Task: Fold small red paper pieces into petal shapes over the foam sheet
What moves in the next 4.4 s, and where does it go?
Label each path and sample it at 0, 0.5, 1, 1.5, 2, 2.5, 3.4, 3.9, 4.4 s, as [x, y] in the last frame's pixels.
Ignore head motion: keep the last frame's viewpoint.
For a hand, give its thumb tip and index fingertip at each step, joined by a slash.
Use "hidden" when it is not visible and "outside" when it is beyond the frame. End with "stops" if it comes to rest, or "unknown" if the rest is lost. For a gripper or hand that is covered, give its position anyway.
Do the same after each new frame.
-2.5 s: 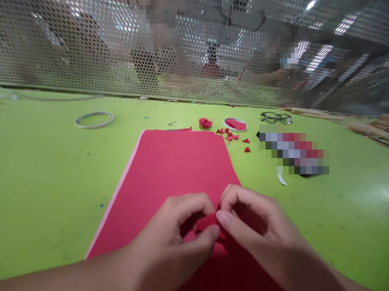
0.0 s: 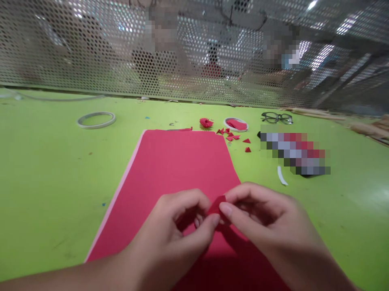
small red paper piece: [217, 205] [223, 212] [220, 214] [223, 212] [221, 215] [220, 220] [227, 214] [222, 218] [223, 233]
left hand: [220, 216]/[214, 236] [223, 219]/[216, 241] [221, 222]/[218, 239] [223, 223]/[220, 243] [227, 222]/[211, 238] [225, 227]/[208, 243] [222, 229]/[209, 260] [223, 222]/[201, 253] [239, 218]/[218, 238]
right hand: [214, 213]/[219, 214] [224, 203]/[226, 216] [224, 203]/[226, 222] [220, 214]/[228, 227] [214, 222]/[228, 229] [222, 221]/[226, 240] [217, 214]/[231, 226] [218, 222]/[232, 230] [240, 213]/[221, 232]

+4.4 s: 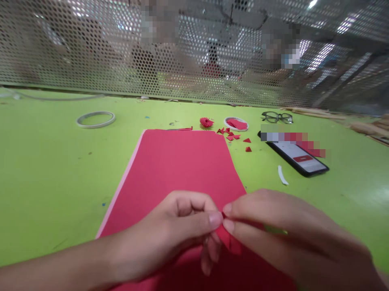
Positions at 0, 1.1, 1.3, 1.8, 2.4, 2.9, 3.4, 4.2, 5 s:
small red paper piece: [225, 233] [215, 203] [216, 205] [217, 205] [215, 207] [218, 202] [212, 216] [215, 201] [213, 209]
left hand: [241, 218]/[220, 238] [241, 216]/[213, 225] [236, 223]/[216, 224] [231, 229]/[212, 223] [233, 230]/[213, 224] [220, 208]/[223, 221] [227, 222]/[233, 247] [231, 205]/[227, 232] [245, 228]/[237, 243]
right hand: [241, 212]/[223, 232] [231, 209]/[225, 228] [231, 203]/[224, 221] [226, 219]/[227, 226] [225, 212]/[236, 216] [224, 204]/[225, 213] [226, 210]/[226, 234] [235, 199]/[222, 218] [224, 217]/[228, 239]

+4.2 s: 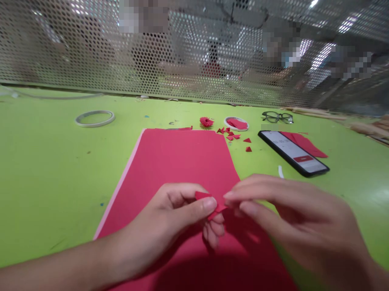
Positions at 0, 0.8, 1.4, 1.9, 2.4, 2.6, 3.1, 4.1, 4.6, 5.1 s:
small red paper piece: [215, 202] [212, 210] [215, 209] [214, 207] [216, 211] [215, 226] [217, 215] [218, 216] [220, 217] [222, 209]
left hand: [230, 206]/[226, 233] [245, 230]/[237, 245] [250, 220]/[229, 246] [241, 214]/[219, 242] [239, 224]/[214, 243] [223, 247]/[203, 259] [223, 211]/[208, 243] [232, 215]/[213, 227] [223, 218]/[206, 248] [223, 219]/[237, 240]
right hand: [234, 200]/[222, 219] [224, 218]/[227, 241] [218, 226]/[233, 249] [220, 228]/[227, 256] [225, 215]/[242, 260] [227, 211]/[228, 217] [227, 212]/[223, 234] [226, 225]/[219, 250] [215, 232]/[216, 221] [220, 210]/[227, 217]

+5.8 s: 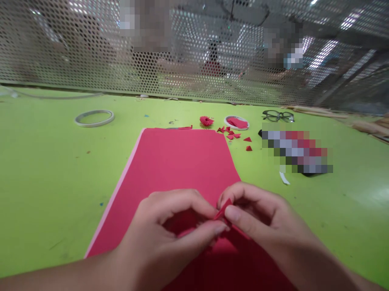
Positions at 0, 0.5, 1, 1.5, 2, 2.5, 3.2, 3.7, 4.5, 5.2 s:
small red paper piece: [222, 212] [222, 211] [219, 209] [221, 214] [218, 220] [222, 219] [218, 212] [219, 213] [221, 223] [222, 231]
left hand: [222, 223]/[221, 237] [212, 214]/[216, 236] [216, 209]/[212, 221] [218, 214]/[222, 230] [210, 218]/[208, 239] [220, 222]/[217, 247] [220, 215]/[217, 235] [211, 211]/[205, 245] [216, 221]/[210, 263] [212, 232]/[211, 271]
right hand: [215, 215]/[224, 218] [226, 204]/[222, 209] [233, 207]/[222, 214] [227, 210]/[225, 213] [223, 218]/[219, 237] [226, 214]/[225, 229] [234, 219]/[214, 233] [220, 215]/[223, 227] [231, 221]/[231, 245] [212, 249]/[226, 242]

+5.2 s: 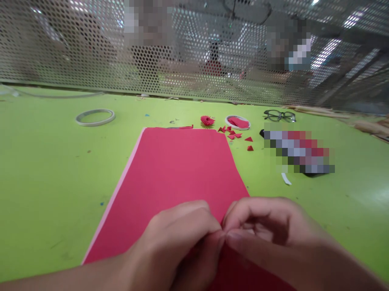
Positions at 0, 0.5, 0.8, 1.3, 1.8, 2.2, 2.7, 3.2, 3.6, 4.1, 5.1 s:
small red paper piece: [224, 232] [225, 232] [223, 232] [224, 234] [224, 234] [215, 215] [216, 223] [217, 208] [218, 209] [217, 218] [215, 218]
left hand: [213, 233]/[212, 273] [216, 238]/[222, 271] [216, 230]/[218, 261] [218, 232]/[213, 267] [221, 239]/[222, 261] [221, 209]/[212, 221] [248, 220]/[217, 228] [242, 215]/[224, 210] [234, 215]/[220, 228] [226, 227]/[211, 237] [217, 220]/[210, 235]
right hand: [214, 250]/[228, 244] [233, 227]/[232, 251] [236, 228]/[234, 250] [236, 229]/[240, 257] [233, 221]/[237, 247] [237, 210]/[227, 220] [237, 206]/[229, 252] [247, 203]/[231, 234] [226, 210]/[229, 228] [228, 221]/[230, 232] [231, 207]/[230, 234]

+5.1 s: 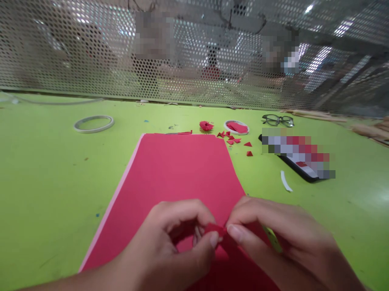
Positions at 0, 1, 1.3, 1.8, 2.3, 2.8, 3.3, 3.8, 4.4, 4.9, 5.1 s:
small red paper piece: [216, 231] [223, 228] [220, 227] [224, 236] [221, 232] [202, 213] [223, 230] [229, 235] [230, 247] stops
left hand: [218, 233]/[211, 250] [228, 234]/[218, 264] [224, 232]/[218, 266] [225, 239]/[193, 272] [224, 242]/[207, 283] [219, 216]/[217, 244] [222, 235]/[216, 267] [214, 243]/[220, 278] [219, 249]/[218, 278] [209, 255]/[229, 281] [209, 246]/[223, 271]
right hand: [232, 219]/[232, 249] [238, 222]/[234, 248] [232, 228]/[233, 255] [229, 244]/[228, 258] [245, 223]/[230, 258] [226, 228]/[200, 222] [224, 227]/[222, 244] [240, 230]/[233, 244] [230, 242]/[234, 256] [230, 247]/[225, 282] [231, 246]/[227, 281]

